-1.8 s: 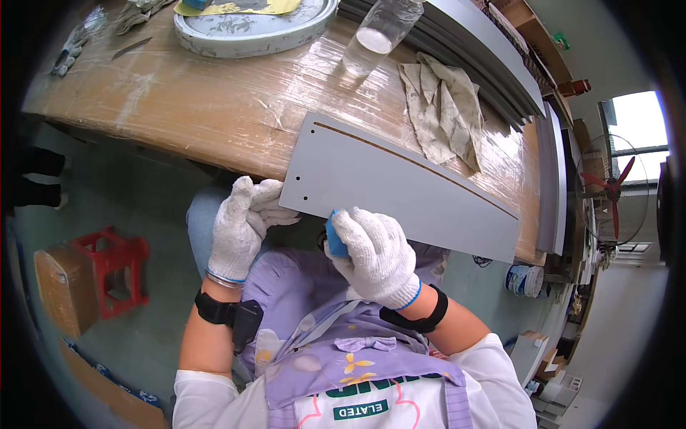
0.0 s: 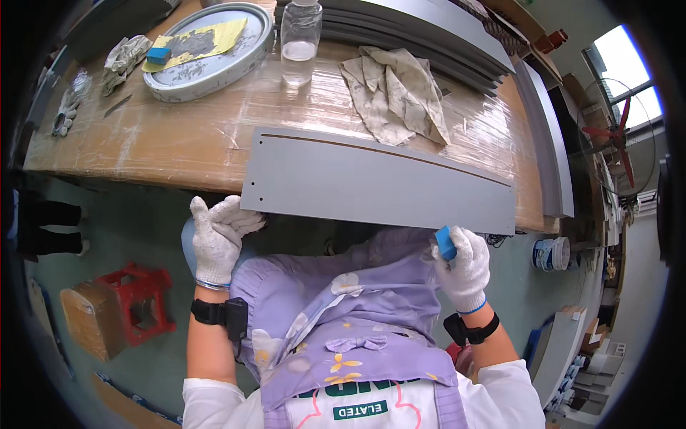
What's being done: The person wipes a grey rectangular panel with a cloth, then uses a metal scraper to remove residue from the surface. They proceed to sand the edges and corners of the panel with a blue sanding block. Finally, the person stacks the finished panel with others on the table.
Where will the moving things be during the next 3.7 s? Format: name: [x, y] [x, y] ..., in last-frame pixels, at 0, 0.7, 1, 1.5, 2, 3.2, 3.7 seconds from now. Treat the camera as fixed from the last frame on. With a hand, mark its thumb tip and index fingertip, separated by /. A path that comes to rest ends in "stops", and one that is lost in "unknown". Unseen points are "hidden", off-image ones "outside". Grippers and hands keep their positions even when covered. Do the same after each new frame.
grey rectangular panel: [381, 180] [383, 193] [384, 192] [395, 190] [415, 199] [367, 205] [370, 206]
blue sanding block: [445, 243] [487, 244] [523, 246] [513, 253] [519, 235] [288, 163] [290, 164]
left hand: [194, 201]/[241, 200] [175, 200]/[214, 195] [179, 199]/[210, 193] [241, 188]/[245, 144] [243, 178]/[268, 176] [271, 240]/[292, 221] [269, 240]/[289, 220]
right hand: [435, 250]/[448, 230] [481, 249]/[503, 238] [519, 245]/[532, 243] [524, 257]/[518, 252] [535, 243]/[523, 229] [299, 171]/[277, 140] [301, 176]/[286, 140]

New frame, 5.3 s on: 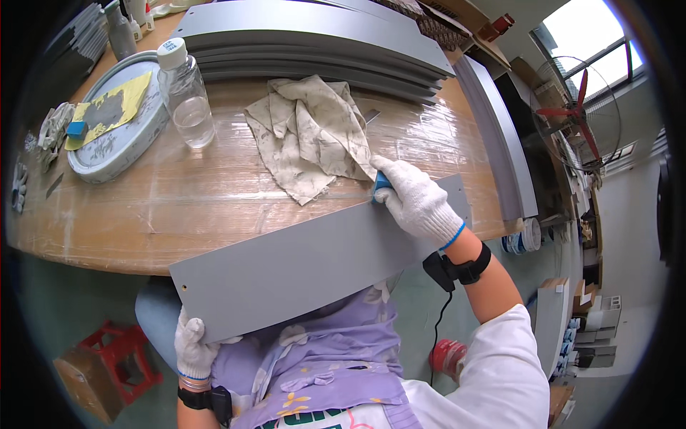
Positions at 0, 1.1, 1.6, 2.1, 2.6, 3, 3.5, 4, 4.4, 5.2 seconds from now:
grey rectangular panel: [330, 257] [315, 265] [249, 291] [238, 296] [226, 288] [238, 296] [251, 299] [280, 283] [304, 266] [334, 250]
blue sanding block: [382, 184] [233, 224] [169, 231] [173, 261] [196, 319] [204, 344] [217, 348] [235, 343] [313, 321] [317, 317]
left hand: [197, 318]/[203, 288] [200, 318]/[213, 286] [200, 319]/[225, 283] [172, 298]/[230, 296] [161, 300]/[224, 295] [166, 295]/[213, 298] [157, 302]/[220, 290] [157, 302]/[221, 288] [154, 303]/[212, 289] [175, 297]/[198, 289]
right hand: [386, 192]/[382, 161] [241, 237]/[225, 201] [174, 239]/[155, 207] [189, 267]/[153, 246] [215, 321]/[167, 301] [222, 342]/[174, 325] [240, 358]/[193, 343] [249, 348]/[218, 337] [309, 326]/[302, 315] [320, 318]/[327, 308]

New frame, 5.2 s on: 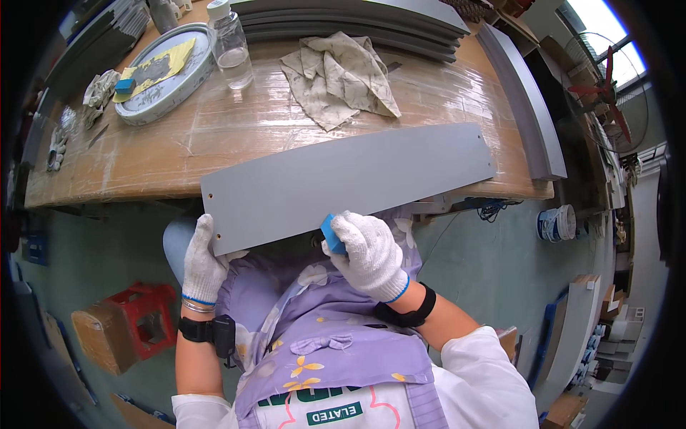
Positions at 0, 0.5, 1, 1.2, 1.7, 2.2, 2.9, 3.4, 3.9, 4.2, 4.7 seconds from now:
grey rectangular panel: [356, 180] [359, 179] [357, 178] [359, 178] [350, 184] [340, 203] [334, 206] [330, 209] [329, 225] [329, 222] [324, 217]
blue sanding block: [333, 234] [456, 202] [466, 196] [472, 195] [403, 228] [486, 206] [502, 208] [495, 212] [483, 160] [482, 156] [495, 197]
left hand: [202, 217]/[224, 214] [239, 228]/[211, 200] [235, 254]/[226, 227] [158, 256]/[152, 247] [201, 219]/[212, 217] [180, 235]/[190, 234] [174, 229]/[180, 229] [170, 230]/[177, 229] [165, 239]/[169, 232] [167, 241]/[171, 235] [167, 246]/[165, 238]
right hand: [338, 242]/[342, 218] [455, 200]/[463, 189] [466, 197]/[474, 182] [472, 195]/[480, 184] [394, 240]/[418, 215] [473, 210]/[497, 200] [494, 211]/[514, 200] [485, 215]/[505, 202] [484, 165]/[489, 145] [483, 164]/[490, 145] [493, 201]/[498, 180]

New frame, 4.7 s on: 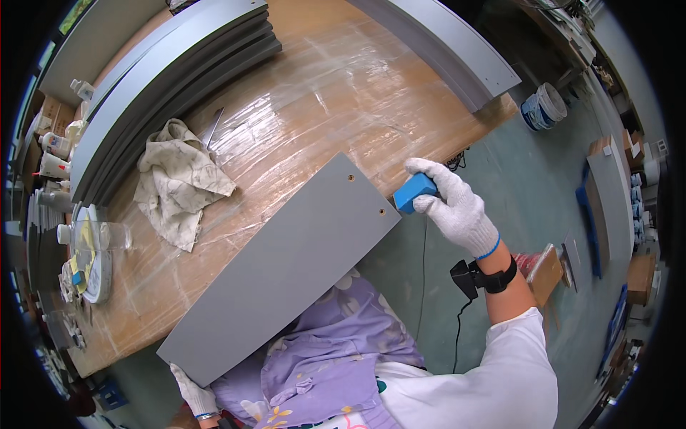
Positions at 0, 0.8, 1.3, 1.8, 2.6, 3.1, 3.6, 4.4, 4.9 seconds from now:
grey rectangular panel: [284, 268] [286, 281] [278, 287] [277, 288] [257, 304] [273, 277] [258, 288] [157, 385] [176, 394]
blue sanding block: [415, 193] [316, 151] [219, 247] [323, 146] [277, 196] [225, 346] [457, 152] [89, 270] [93, 270]
left hand: [175, 370]/[175, 360] [179, 369]/[183, 358] [181, 368]/[183, 356] [182, 367]/[184, 355] [183, 363]/[187, 351] [179, 362]/[180, 350] [178, 364]/[183, 349] [191, 355]/[210, 351] [184, 354]/[196, 345]
right hand: [414, 200]/[410, 165] [325, 157]/[304, 126] [249, 245]/[214, 221] [331, 150]/[313, 118] [293, 196]/[263, 170] [234, 332]/[229, 304] [476, 142]/[458, 139] [115, 289]/[94, 264] [301, 344]/[310, 342]

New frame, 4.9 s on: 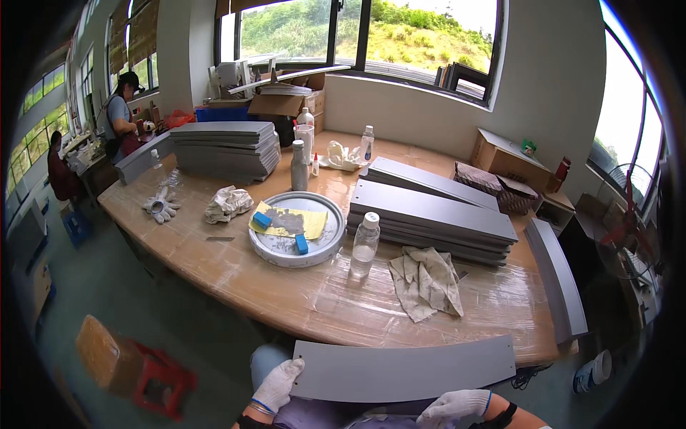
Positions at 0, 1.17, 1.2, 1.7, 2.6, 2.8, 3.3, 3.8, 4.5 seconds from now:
grey rectangular panel: [407, 372] [421, 379] [420, 376] [449, 340] [556, 273] [556, 273] [552, 271] [547, 265] [547, 265]
left hand: [301, 362]/[309, 366] [396, 382]/[408, 373] [395, 376]/[408, 367] [481, 297]/[483, 295] [363, 323]/[362, 316] [372, 323]/[370, 317] [370, 326]/[368, 318] [423, 342]/[422, 319] [365, 317]/[365, 321]
right hand: [425, 412]/[418, 418] [516, 357]/[505, 350] [519, 361]/[508, 354] [551, 413]/[543, 408] [588, 312]/[586, 310] [586, 312]/[582, 311] [580, 313]/[577, 316] [420, 345]/[405, 338] [537, 317]/[531, 314]

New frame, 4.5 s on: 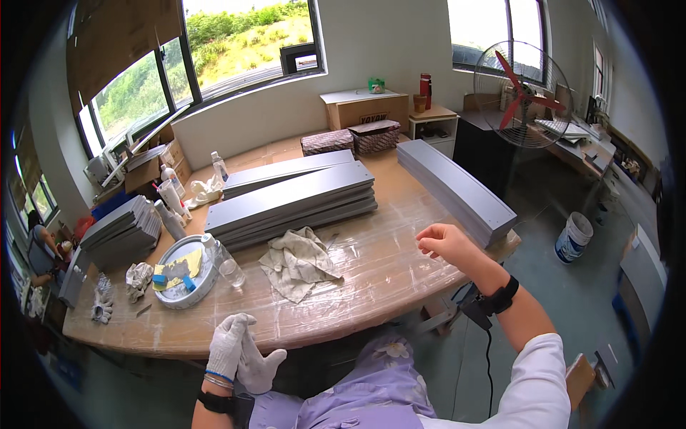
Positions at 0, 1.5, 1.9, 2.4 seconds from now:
left hand: [241, 317]/[248, 320] [276, 305]/[271, 316] [280, 293]/[276, 304] [284, 292]/[280, 300]
right hand: [420, 241]/[415, 240] [406, 134]/[403, 132] unknown

